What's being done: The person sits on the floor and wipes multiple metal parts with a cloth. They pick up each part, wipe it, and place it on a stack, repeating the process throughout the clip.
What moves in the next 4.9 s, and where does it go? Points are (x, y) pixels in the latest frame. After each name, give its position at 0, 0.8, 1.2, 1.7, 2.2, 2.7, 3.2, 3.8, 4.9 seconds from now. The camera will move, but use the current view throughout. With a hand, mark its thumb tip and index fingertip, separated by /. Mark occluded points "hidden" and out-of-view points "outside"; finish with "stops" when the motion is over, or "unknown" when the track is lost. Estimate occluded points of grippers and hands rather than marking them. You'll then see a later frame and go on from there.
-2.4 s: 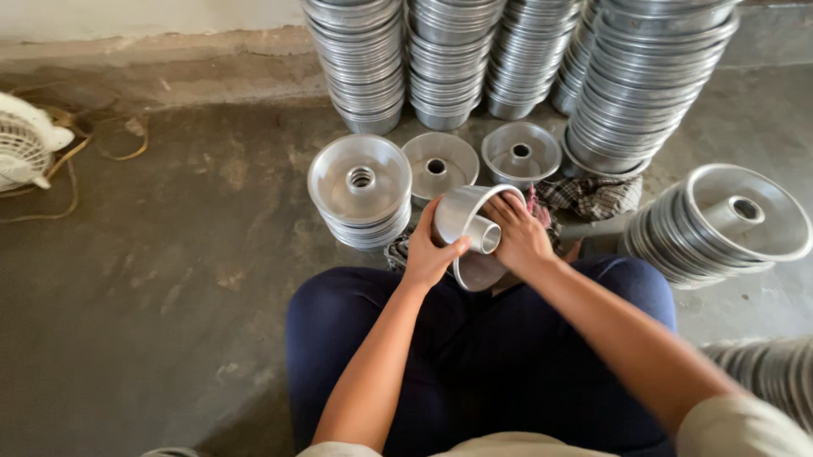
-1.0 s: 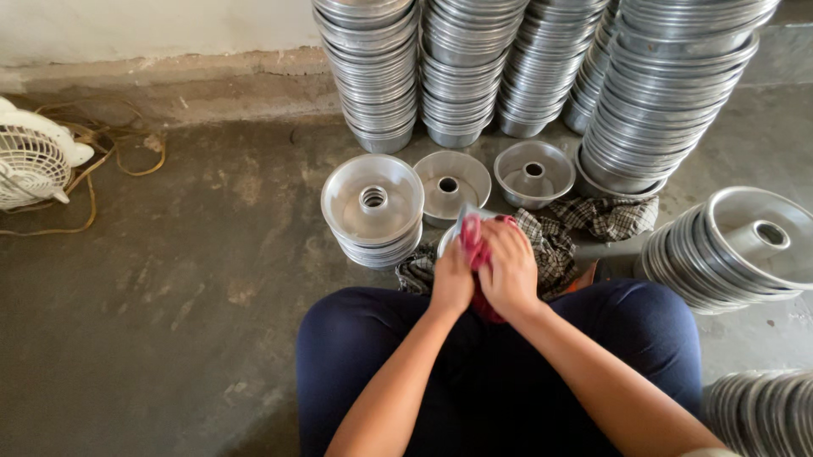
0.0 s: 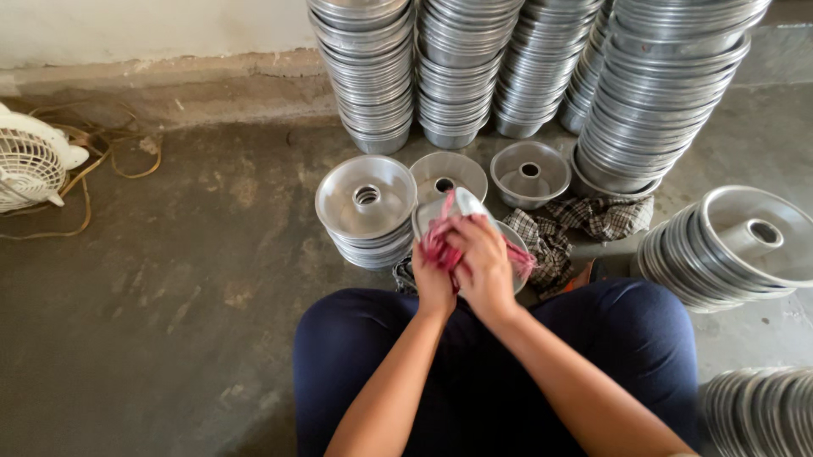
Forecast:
red checked cloth: (445, 245) (526, 284) (538, 273) (650, 271) (713, 276) (455, 243) (431, 239) (521, 219) (548, 245)
aluminium tube cake pan: (452, 226) (488, 242) (479, 228) (699, 174) (755, 229) stops
aluminium tube cake pan: (366, 197) (366, 197) (366, 197) (366, 197) (366, 197) (366, 197) (360, 193) (461, 194) (461, 221)
left hand: (430, 237)/(443, 223) (467, 238)/(476, 240) (512, 278)/(507, 265) (523, 286)/(524, 249) (510, 270)/(513, 249) (327, 222)/(310, 211) (326, 215)/(314, 213) (383, 209)/(383, 208) (410, 217)/(424, 206)
right hand: (460, 260)/(453, 236) (515, 222)/(496, 225) (517, 240)/(533, 235) (716, 226)/(712, 233) (772, 245)/(774, 248) (436, 198)/(439, 193) (404, 206)/(416, 203) (509, 214)/(515, 206) (582, 195)/(591, 203)

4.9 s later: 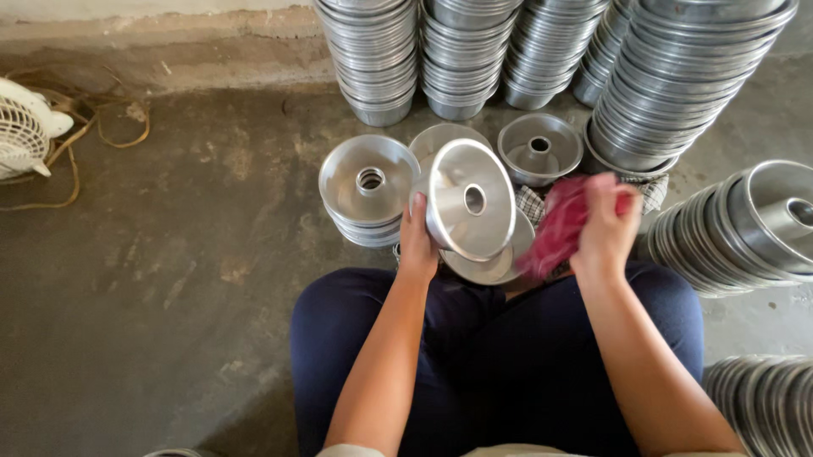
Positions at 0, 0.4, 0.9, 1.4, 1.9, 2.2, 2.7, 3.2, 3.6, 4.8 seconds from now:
red checked cloth: (561, 226) (516, 196) (480, 226) (446, 254) (439, 273) (528, 249) (568, 198) (476, 168) (494, 186) (596, 237)
aluminium tube cake pan: (470, 199) (472, 218) (478, 224) (460, 206) (460, 219) (464, 232) (481, 215) (468, 215) (452, 211) (587, 157)
left hand: (416, 194)/(431, 182) (451, 204)/(447, 190) (466, 215)/(454, 193) (401, 201)/(414, 187) (403, 194)/(416, 188) (421, 199)/(433, 203) (417, 201)/(437, 191) (455, 217)/(469, 215) (425, 205)/(443, 200) (515, 241)/(510, 209)
right hand: (602, 173)/(609, 182) (459, 241)/(451, 218) (469, 218)/(467, 207) (461, 250)/(457, 249) (441, 293)/(434, 256) (522, 276)/(502, 256) (544, 212)/(544, 196) (478, 196)/(474, 175) (505, 209)/(498, 188) (617, 202)/(619, 190)

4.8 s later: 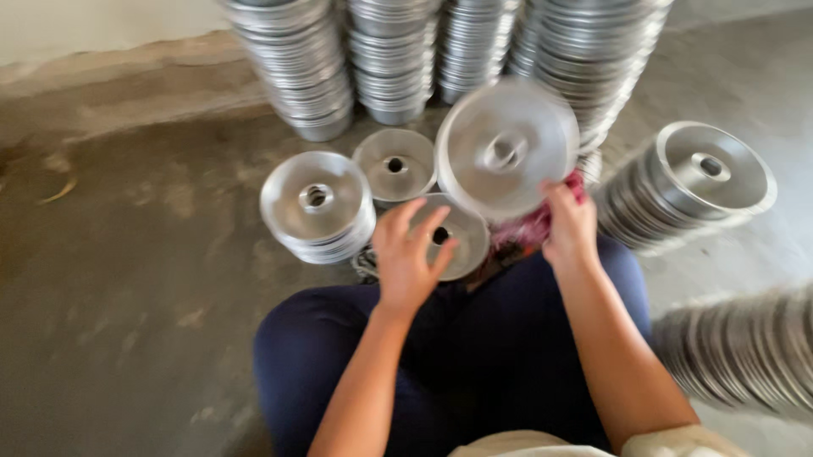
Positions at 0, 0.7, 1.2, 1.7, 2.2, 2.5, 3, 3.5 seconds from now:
red checked cloth: (536, 222) (656, 202) (400, 190) (372, 198) (449, 163) (469, 173) (486, 189) (436, 162)
aluminium tube cake pan: (507, 150) (681, 172) stops
aluminium tube cake pan: (315, 198) (315, 198) (315, 198) (312, 197) (383, 161) (417, 182) (424, 178) (407, 209)
left hand: (455, 240)/(443, 211) (436, 228)/(430, 205) (301, 222)/(274, 204) (280, 224)/(258, 220) (344, 217)/(339, 208) (383, 221)/(375, 210) (389, 210)/(381, 200) (386, 213)/(360, 183)
right hand: (549, 186)/(549, 174) (713, 177)/(706, 175) (396, 182)/(391, 164) (356, 196)/(370, 183) (440, 166)/(445, 152) (463, 194)/(468, 184) (474, 183)/(479, 170) (418, 227)/(416, 201)

